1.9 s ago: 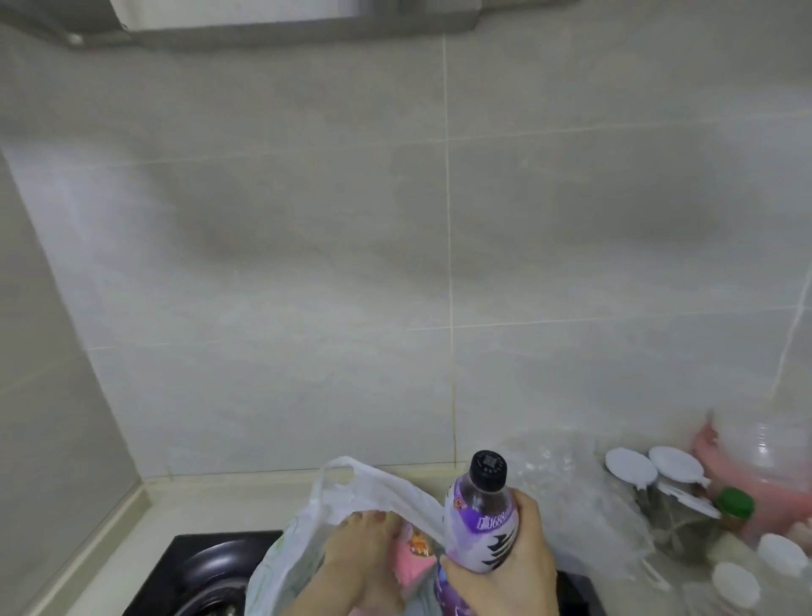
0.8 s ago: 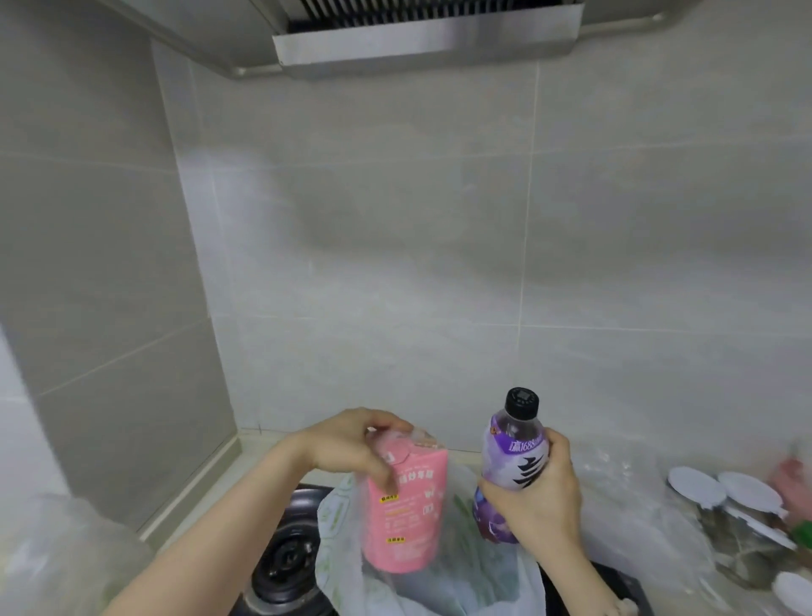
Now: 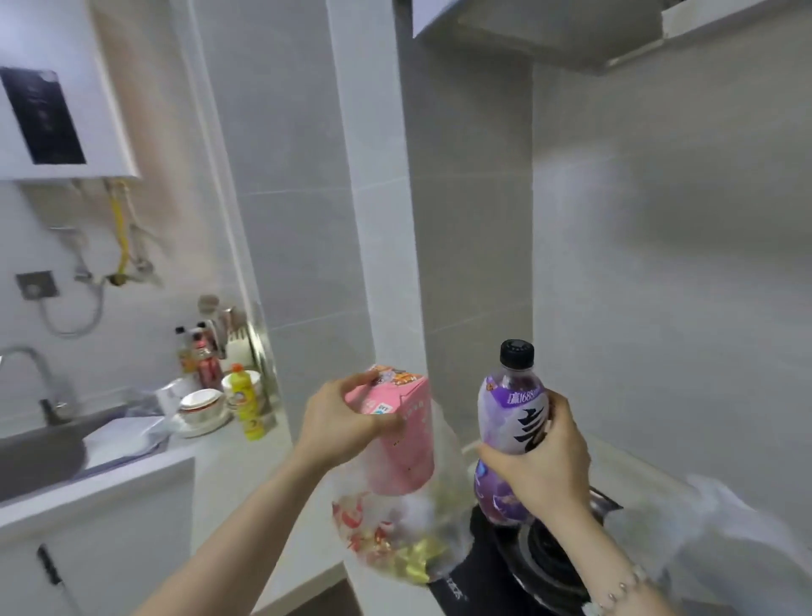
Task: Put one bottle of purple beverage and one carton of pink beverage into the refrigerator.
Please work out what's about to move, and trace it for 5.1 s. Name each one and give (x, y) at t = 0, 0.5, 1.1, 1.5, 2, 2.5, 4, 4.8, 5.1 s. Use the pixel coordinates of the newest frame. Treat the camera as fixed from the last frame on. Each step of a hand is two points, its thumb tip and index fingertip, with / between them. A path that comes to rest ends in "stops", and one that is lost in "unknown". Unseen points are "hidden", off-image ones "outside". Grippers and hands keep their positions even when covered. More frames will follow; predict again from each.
purple beverage bottle: (510, 434) outside hidden hidden hidden hidden hidden hidden hidden
pink beverage carton: (397, 434) outside hidden hidden hidden hidden hidden hidden hidden
left hand: (399, 423)/(388, 371) outside unknown
right hand: (474, 448)/(520, 398) outside unknown

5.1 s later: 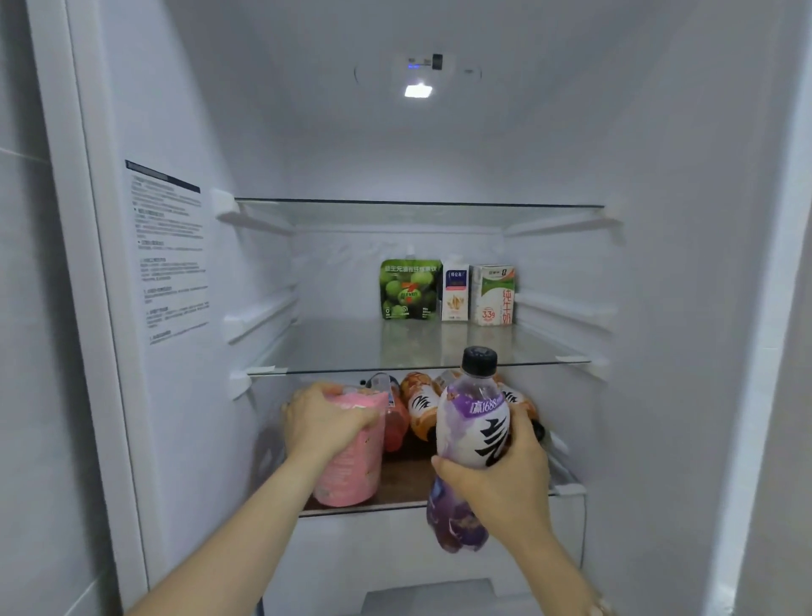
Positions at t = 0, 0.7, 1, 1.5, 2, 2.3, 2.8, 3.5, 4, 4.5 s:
purple beverage bottle: (469, 447) (502, 427) (484, 426) (341, 443) (320, 464) (322, 468) (325, 460) (351, 411) (351, 409) (352, 404)
pink beverage carton: (351, 452) (435, 462) (421, 461) (447, 449) (447, 449) (447, 449) (447, 449) (427, 437) (433, 448) (442, 448)
left hand: (379, 414)/(348, 389) (457, 416)/(438, 385) (424, 398)/(424, 397) (374, 388)/(347, 359) (322, 485)/(310, 455) (330, 513)/(315, 478) (344, 520)/(341, 475) (356, 447)/(343, 424) (360, 445)/(341, 421) (369, 435)/(337, 408)
right hand: (429, 465)/(478, 404) (455, 444)/(504, 381) (438, 443)/(482, 380) (306, 477)/(327, 397) (287, 506)/(300, 427) (301, 500)/(305, 431) (332, 482)/(324, 424) (417, 447)/(410, 426) (432, 452)/(445, 409) (423, 462)/(463, 391)

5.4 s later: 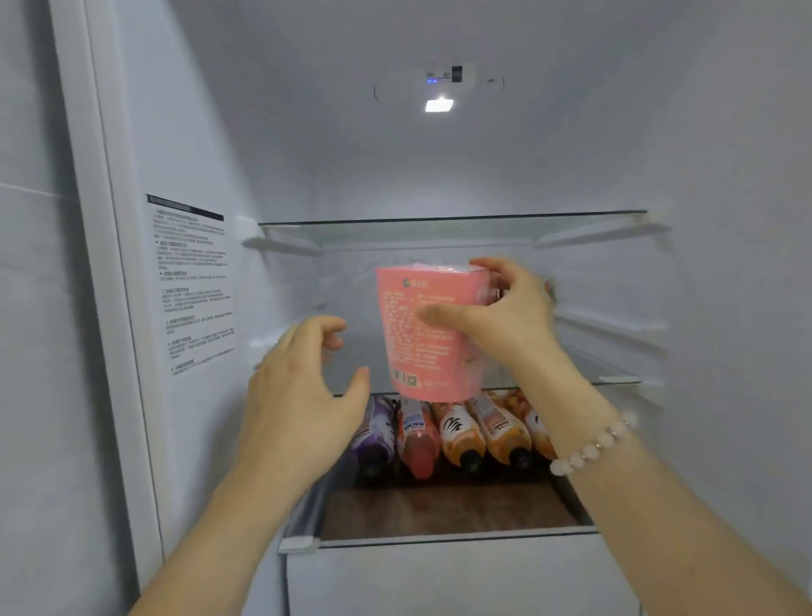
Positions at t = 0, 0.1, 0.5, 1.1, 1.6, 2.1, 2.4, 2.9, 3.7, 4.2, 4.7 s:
pink beverage carton: (433, 333) (416, 338) (406, 307) (385, 331) (391, 329) (389, 323) (390, 319) (391, 317) (387, 311) stops
left hand: (362, 362)/(346, 316) (403, 363)/(362, 281) (405, 332)/(392, 261) (349, 315)/(356, 278) (398, 329)/(376, 277) (380, 325)/(389, 278) (380, 320)/(389, 277) (380, 313)/(391, 274) (390, 362)/(373, 316) (413, 466)/(402, 390) outside/(795, 516)
right hand: (418, 307)/(466, 253) (395, 312)/(447, 260) (376, 314)/(420, 270) (398, 353)/(389, 274) (413, 345)/(416, 293) (396, 372)/(420, 359) (397, 368)/(417, 361) (397, 369)/(417, 366) (417, 376)/(434, 363) (555, 461)/(566, 393) unknown

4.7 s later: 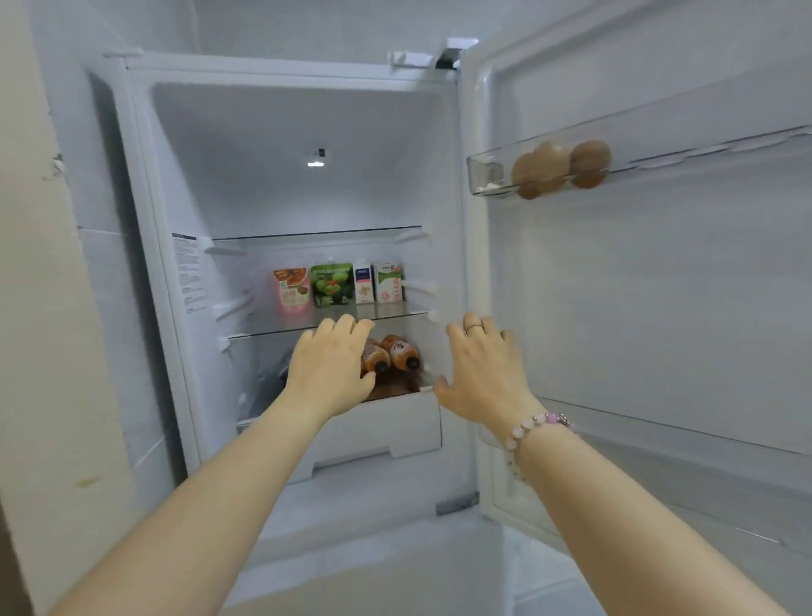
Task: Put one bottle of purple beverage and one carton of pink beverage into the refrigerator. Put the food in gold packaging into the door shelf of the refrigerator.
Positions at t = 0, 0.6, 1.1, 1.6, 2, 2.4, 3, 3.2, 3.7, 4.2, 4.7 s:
left hand: (379, 357)/(372, 308) outside unknown
right hand: (435, 365)/(447, 335) outside unknown

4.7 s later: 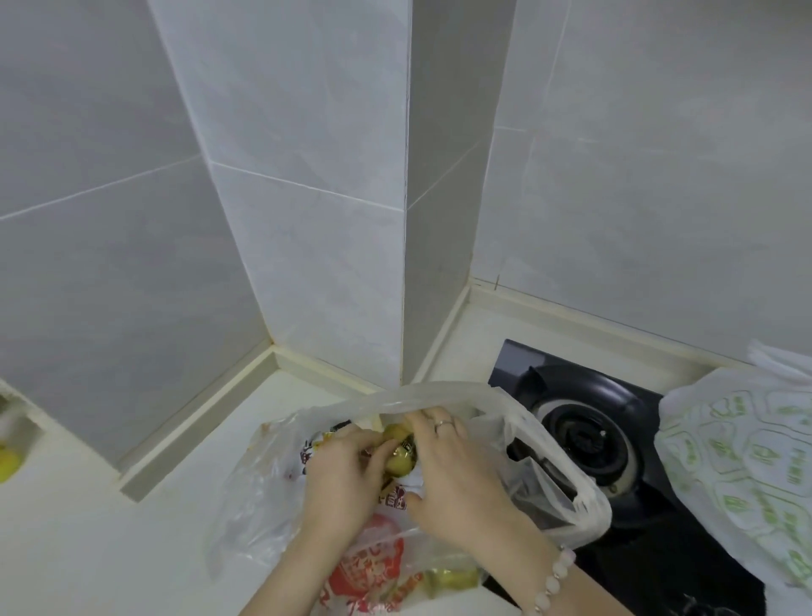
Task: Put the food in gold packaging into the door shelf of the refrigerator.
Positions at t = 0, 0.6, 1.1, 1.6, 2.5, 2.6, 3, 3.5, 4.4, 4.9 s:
gold foil food packet: (398, 451) (402, 438) (420, 433) (429, 435) (437, 449) (436, 449) (395, 417) (185, 371) hidden hidden
gold foil food packet: (450, 579) (450, 579) (450, 579) (443, 555) (429, 511) (419, 504) (371, 463) outside hidden hidden
clear plastic snack bag with red print: (387, 508) (401, 563) (401, 563) (401, 563) (401, 563) (401, 563) (401, 563) (401, 563) hidden hidden
left hand: (393, 437)/(393, 457) (414, 454)/(397, 474) (394, 453)/(390, 462) (447, 516)/(452, 498) (441, 540)/(438, 469) (436, 532)/(428, 469) (397, 476)/(391, 436) (14, 580)/outside unknown
right hand: (398, 475)/(395, 398) (403, 459)/(404, 367) (423, 462)/(429, 375) (439, 470)/(436, 375) (445, 485)/(445, 394) (444, 489)/(441, 395) (399, 462)/(386, 371) (229, 388)/(152, 313) unknown

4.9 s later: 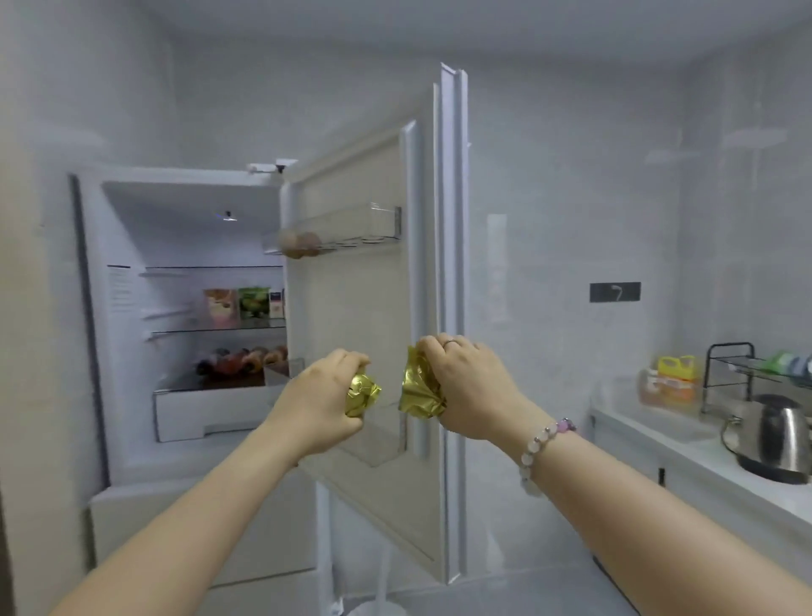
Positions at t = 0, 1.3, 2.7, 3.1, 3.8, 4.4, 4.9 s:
gold foil food packet: (422, 384) (332, 341) (304, 285) (322, 278) (286, 219) (301, 176) (331, 208)
gold foil food packet: (362, 395) (310, 324) (343, 185) (358, 224) (355, 227) stops
left hand: (361, 410)/(372, 355) (314, 330)/(308, 289) (366, 193)/(369, 160) (388, 225)/(392, 220) (278, 149)/(329, 153) (300, 173)/(301, 182) (328, 213)/(320, 218)
right hand: (434, 387)/(417, 347) (342, 340)/(324, 314) (311, 294)/(302, 257) (328, 288)/(322, 248) (281, 244)/(284, 196) (309, 199)/(311, 173) (318, 211)/(349, 201)

